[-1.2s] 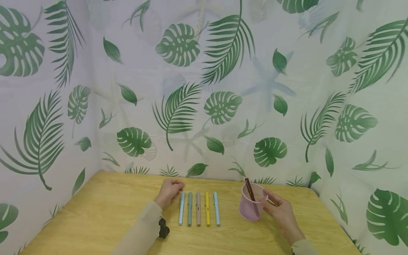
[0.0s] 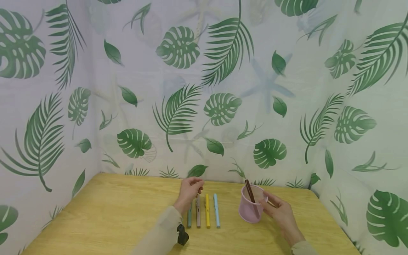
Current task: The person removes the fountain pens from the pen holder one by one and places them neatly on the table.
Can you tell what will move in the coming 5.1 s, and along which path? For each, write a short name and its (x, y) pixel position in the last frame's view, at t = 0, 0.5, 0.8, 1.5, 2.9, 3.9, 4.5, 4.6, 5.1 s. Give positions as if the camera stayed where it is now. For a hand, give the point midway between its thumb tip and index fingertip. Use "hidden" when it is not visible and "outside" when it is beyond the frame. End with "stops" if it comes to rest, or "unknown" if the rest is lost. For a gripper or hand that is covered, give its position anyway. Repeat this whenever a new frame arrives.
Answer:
dark red fountain pen: (252, 196) (252, 196) (252, 196) (252, 196) (251, 195) (249, 194) (244, 188) (243, 187) (236, 182)
left hand: (210, 177) (218, 175) (224, 175) (235, 178) (253, 178) (250, 175) (241, 167) (240, 166) (231, 162)

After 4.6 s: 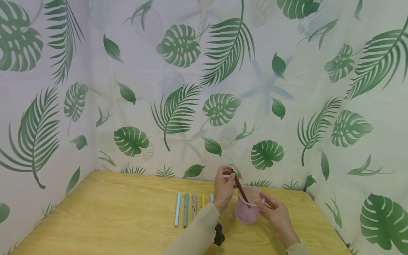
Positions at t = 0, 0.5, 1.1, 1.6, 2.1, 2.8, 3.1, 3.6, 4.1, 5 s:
dark red fountain pen: (240, 188) (234, 183) (224, 187) (216, 188) (203, 188) (192, 190) (185, 194) (173, 201) (170, 205) (169, 208)
left hand: (237, 167) (229, 163) (221, 165) (215, 167) (204, 168) (197, 169) (193, 173) (183, 180) (180, 186) (180, 190)

